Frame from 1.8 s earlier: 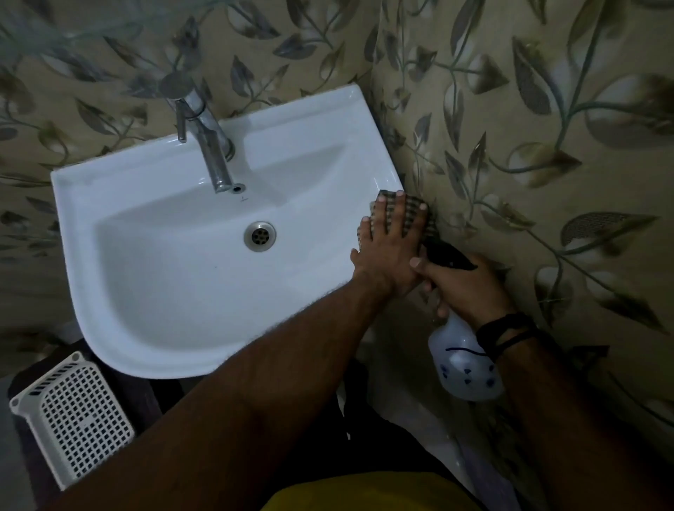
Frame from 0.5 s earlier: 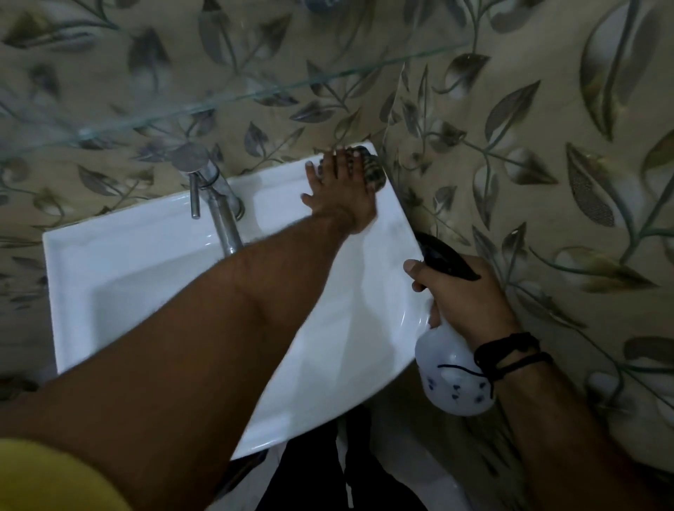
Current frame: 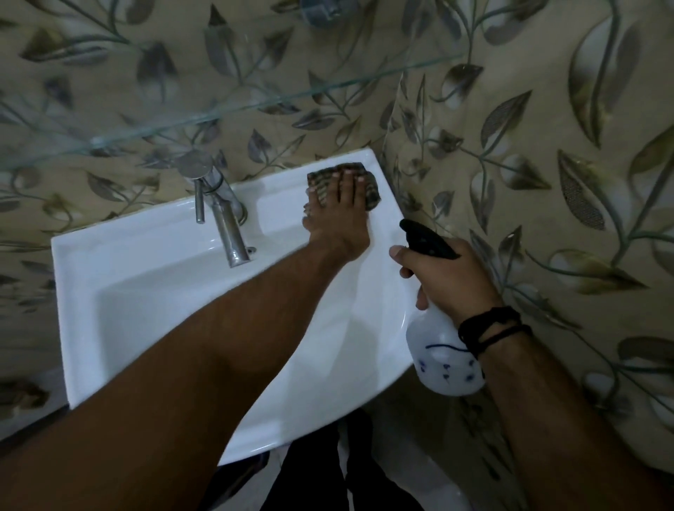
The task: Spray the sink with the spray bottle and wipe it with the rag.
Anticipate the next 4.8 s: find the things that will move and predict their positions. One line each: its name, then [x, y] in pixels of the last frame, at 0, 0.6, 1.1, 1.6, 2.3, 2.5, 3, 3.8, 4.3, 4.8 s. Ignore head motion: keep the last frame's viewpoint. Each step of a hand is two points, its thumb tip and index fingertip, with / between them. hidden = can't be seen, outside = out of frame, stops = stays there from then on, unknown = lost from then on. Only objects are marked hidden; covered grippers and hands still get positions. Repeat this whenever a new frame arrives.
dark checkered rag: [343, 188] [291, 207] [338, 192] [382, 212] [236, 406] [169, 358] [237, 368] [331, 260] [347, 294] [323, 321]
white spray bottle with black trigger: [441, 329] [399, 286] [416, 285] [445, 283] [382, 287] [377, 291] [372, 298] [414, 271] [429, 338] [437, 341]
left hand: [363, 221]/[358, 177] [329, 231]/[296, 192] [373, 228]/[357, 182] [422, 250]/[400, 200] [249, 420]/[253, 387] [183, 369]/[184, 341] [269, 375]/[247, 348] [355, 261]/[332, 251] [377, 294]/[350, 276] [349, 325]/[324, 308]
right hand: [396, 245]/[398, 247] [349, 212]/[347, 187] [369, 215]/[366, 218] [398, 201]/[401, 213] [328, 208]/[329, 204] [322, 212]/[324, 207] [317, 225]/[320, 221] [368, 186]/[373, 190] [362, 273]/[368, 276] [350, 284]/[362, 274]

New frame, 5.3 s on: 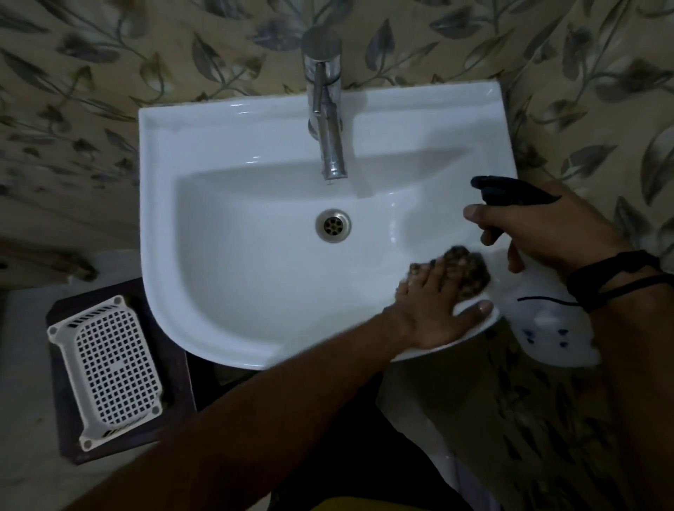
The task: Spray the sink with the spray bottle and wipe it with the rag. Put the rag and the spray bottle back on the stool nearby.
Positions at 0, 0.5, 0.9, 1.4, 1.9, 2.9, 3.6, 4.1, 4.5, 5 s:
dark checkered rag: [449, 275] [455, 245] [292, 310] [279, 247] [310, 281] [201, 279] [41, 403] [42, 418] [71, 400] [111, 387]
white spray bottle with black trigger: [542, 290] [525, 290] [446, 270] [419, 260] [402, 269] [239, 298] [12, 444] [4, 423] [29, 375] [41, 366]
left hand: [485, 300]/[461, 259] [517, 269]/[475, 222] [300, 325]/[313, 303] [310, 276]/[289, 235] [321, 301]/[316, 266] [195, 309]/[188, 259] [37, 435]/[27, 388] [53, 431]/[37, 400] [91, 405]/[82, 374] [136, 406]/[123, 370]
right hand: [467, 204]/[466, 198] [450, 200]/[451, 171] [370, 188]/[367, 169] [343, 195]/[353, 195] [361, 250]/[372, 220] [200, 284]/[208, 261] outside outside [36, 373]/[39, 353] [45, 360]/[47, 349]

